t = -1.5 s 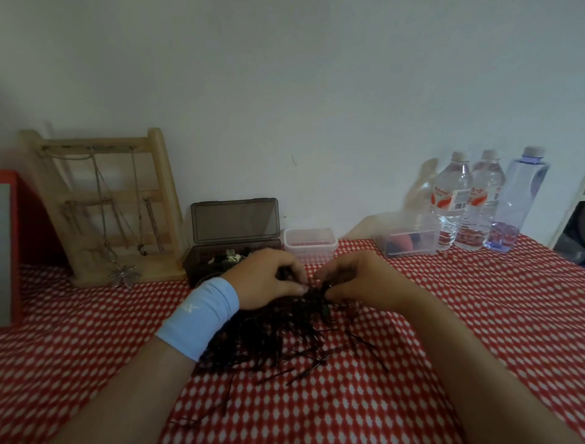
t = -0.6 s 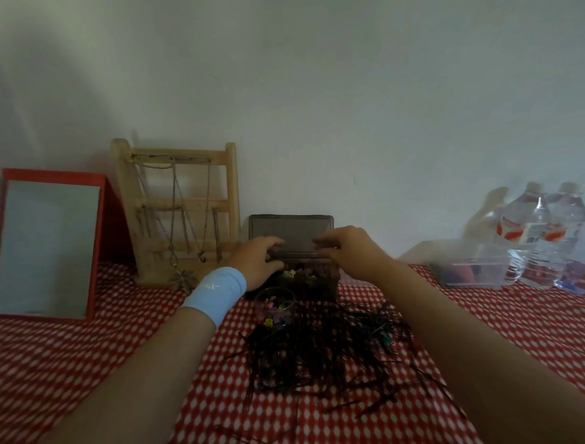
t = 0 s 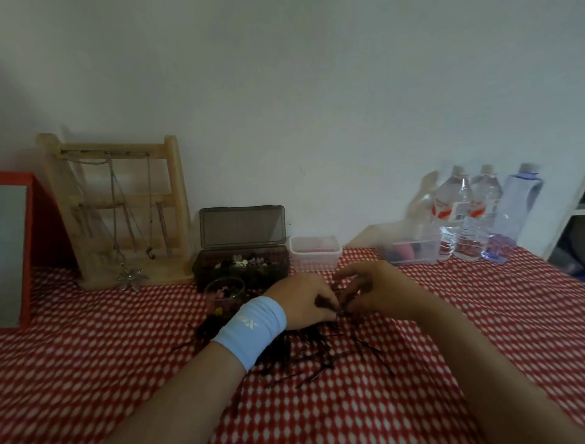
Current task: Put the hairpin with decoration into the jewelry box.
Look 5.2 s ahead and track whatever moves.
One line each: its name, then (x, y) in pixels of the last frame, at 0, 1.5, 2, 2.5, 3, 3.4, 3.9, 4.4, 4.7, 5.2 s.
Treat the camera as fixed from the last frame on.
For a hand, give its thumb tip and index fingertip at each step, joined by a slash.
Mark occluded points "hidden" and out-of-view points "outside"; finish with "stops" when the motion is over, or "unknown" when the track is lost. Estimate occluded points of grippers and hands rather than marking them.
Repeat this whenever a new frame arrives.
small dark decorated hair clip: hidden hidden hidden (355, 277) (332, 280) (273, 248) hidden hidden hidden hidden
loose pile of black hairpins: (285, 345) (285, 345) (285, 345) (285, 345) (285, 345) (285, 345) (285, 345) (295, 338) (285, 337) (284, 336)
left hand: (338, 314)/(340, 308) (236, 269)/(242, 251) (340, 311)/(340, 304) (322, 283)/(327, 280) (303, 282)/(310, 277) (235, 283)/(238, 276) (302, 306)/(302, 283) (288, 330)/(289, 294) (325, 333)/(317, 294) (305, 311)/(313, 302)
right hand: (350, 310)/(334, 281) (279, 266)/(270, 263) (343, 303)/(332, 300) (350, 283)/(338, 274) (337, 286)/(328, 268) (272, 253)/(263, 235) (316, 290)/(300, 282) (304, 336)/(285, 294) (338, 292)/(322, 272) (323, 317)/(313, 316)

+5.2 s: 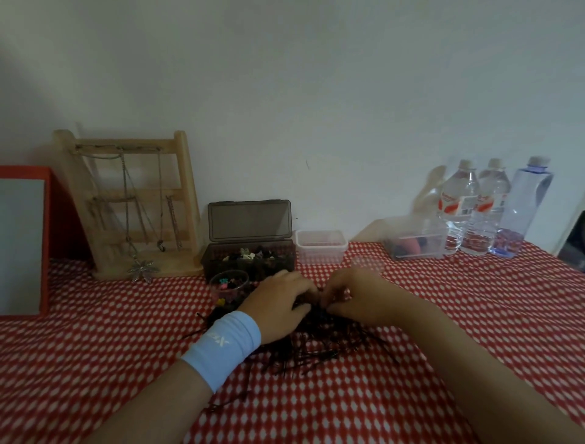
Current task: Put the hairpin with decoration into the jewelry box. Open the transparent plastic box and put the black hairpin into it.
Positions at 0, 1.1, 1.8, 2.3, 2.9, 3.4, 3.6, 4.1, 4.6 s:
small clear round cup of colorful clips: (229, 287) (229, 287) (228, 288) (181, 286) (176, 291) stops
loose pile of black hairpins: (297, 331) (297, 331) (297, 331) (297, 331) (275, 330) (280, 326) (288, 331) stops
left hand: (311, 302)/(318, 293) (327, 273)/(325, 276) (232, 284)/(219, 270) (198, 294)/(189, 276) (249, 299)/(252, 283) (262, 286)/(258, 272) (263, 281)/(258, 264) (276, 269)/(277, 267) (307, 227)/(311, 219)
right hand: (328, 308)/(319, 307) (337, 279)/(325, 267) (237, 267)/(229, 259) (232, 274)/(224, 271) (262, 289)/(251, 284) (299, 274)/(294, 275) (295, 287)/(287, 290) (320, 244)/(305, 246) (324, 245)/(315, 231)

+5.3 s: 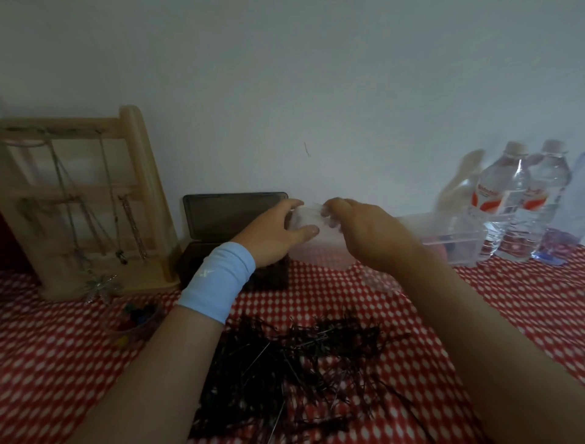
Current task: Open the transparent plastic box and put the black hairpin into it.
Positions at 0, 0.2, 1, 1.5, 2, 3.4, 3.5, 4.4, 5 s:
transparent plastic box with hinged lid: (322, 241) (329, 255) (328, 254) (328, 264) (318, 265) (318, 278) stops
small clear round cup of colorful clips: (133, 323) (133, 323) (133, 323) (133, 323) (133, 323) (133, 323) (134, 323) (137, 323) (157, 311)
left hand: (319, 228)/(308, 201) (322, 264)/(315, 202) (321, 255)/(314, 247) (317, 251)/(304, 259) (308, 257)/(305, 225) (289, 293)/(290, 278) (267, 277)/(269, 268) (138, 322)/(139, 286) (215, 338)/(230, 310)
right hand: (342, 221)/(324, 206) (359, 213)/(337, 201) (349, 227)/(335, 212) (343, 237)/(336, 224) (314, 257)/(310, 236) (291, 278)/(302, 296) (267, 259)/(282, 283) (152, 309)/(158, 297) (207, 342)/(210, 329)

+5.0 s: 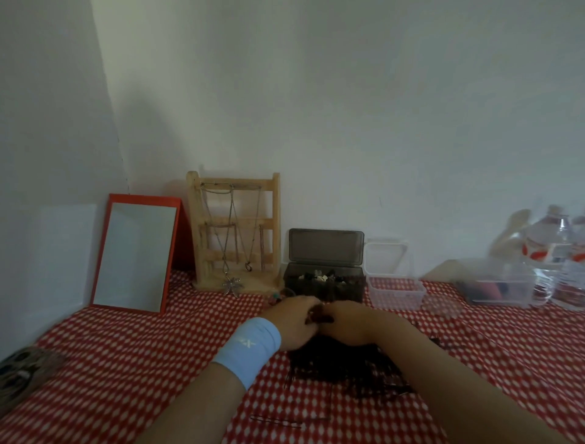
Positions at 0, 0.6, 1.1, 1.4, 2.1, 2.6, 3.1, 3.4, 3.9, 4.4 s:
neat bundle of black hairpins: hidden (346, 337) (349, 333) (348, 329) (344, 321) (346, 309) (356, 309) (354, 317) (371, 304) (393, 285)
left hand: (320, 321)/(328, 306) (341, 349)/(345, 324) (350, 340)/(343, 329) (353, 341)/(346, 317) (343, 325)/(337, 323) (345, 314)/(348, 287) (336, 314)/(338, 316) (340, 299)/(350, 296) (365, 282)/(369, 273) (376, 264)/(383, 246)
right hand: (313, 324)/(310, 320) (351, 359)/(349, 330) (354, 348)/(350, 334) (355, 337)/(347, 326) (351, 333)/(343, 325) (349, 325)/(337, 321) (354, 309)/(349, 321) (351, 324)/(351, 333) (360, 304)/(349, 304) (378, 275)/(376, 274)

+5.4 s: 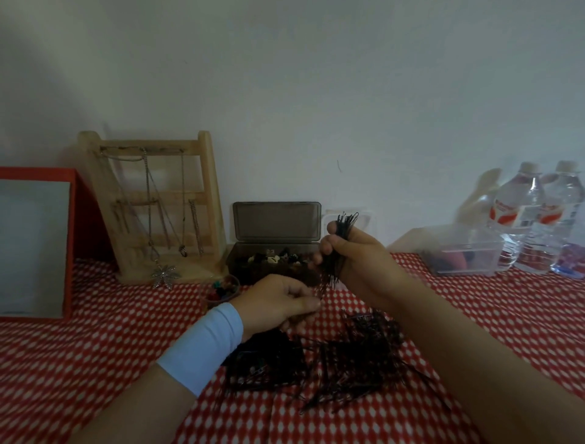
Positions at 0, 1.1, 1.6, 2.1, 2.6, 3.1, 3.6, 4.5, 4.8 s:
neat bundle of black hairpins: (336, 250) (326, 247) (326, 251) (326, 281) (340, 269) (351, 247) (355, 272) (354, 277) (353, 279)
loose pile of black hairpins: (313, 361) (313, 361) (313, 361) (313, 361) (313, 361) (313, 361) (313, 361) (313, 361) (336, 354)
left hand: (321, 300)/(318, 314) (301, 260)/(336, 283) (289, 255)/(327, 279) (300, 238)/(301, 233) (332, 232)/(343, 220) (331, 220)/(340, 217) (359, 270)/(354, 269) (365, 293)/(361, 290) (376, 353)/(371, 307)
right hand: (327, 238)/(326, 232) (312, 246)/(310, 242) (313, 249)/(309, 250) (304, 277)/(299, 276) (320, 264)/(320, 276) (348, 253)/(348, 254) (362, 259)/(352, 263) (371, 286)/(364, 287) (380, 313)/(360, 311)

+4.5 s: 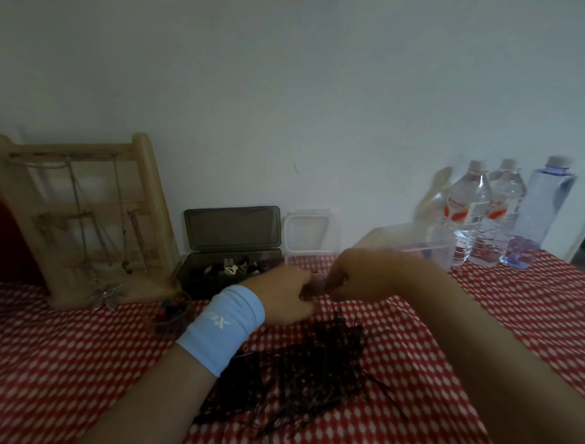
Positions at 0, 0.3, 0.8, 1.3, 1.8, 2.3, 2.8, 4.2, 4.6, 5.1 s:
loose pile of black hairpins: (288, 373) (298, 367) (292, 369) (284, 370) (280, 372) (276, 375) (276, 377) (259, 380) stops
small bunch of black hairpins: hidden hidden hidden hidden hidden hidden hidden (299, 303) (304, 315) (313, 329)
left hand: (324, 302)/(320, 298) (335, 365)/(332, 315) (343, 379)/(341, 346) (332, 369)/(325, 339) (333, 376)/(318, 335) (337, 392)/(332, 319) (321, 395)/(316, 305) (271, 320)/(272, 292) (273, 318)/(278, 304) (264, 336)/(273, 318)
right hand: (331, 293)/(324, 294) (340, 320)/(321, 319) (372, 383)/(350, 335) (352, 346)/(351, 330) (338, 346)/(330, 338) (343, 328)/(326, 321) (341, 342)/(325, 332) (302, 311)/(284, 294) (312, 323)/(290, 312) (288, 314)/(299, 336)

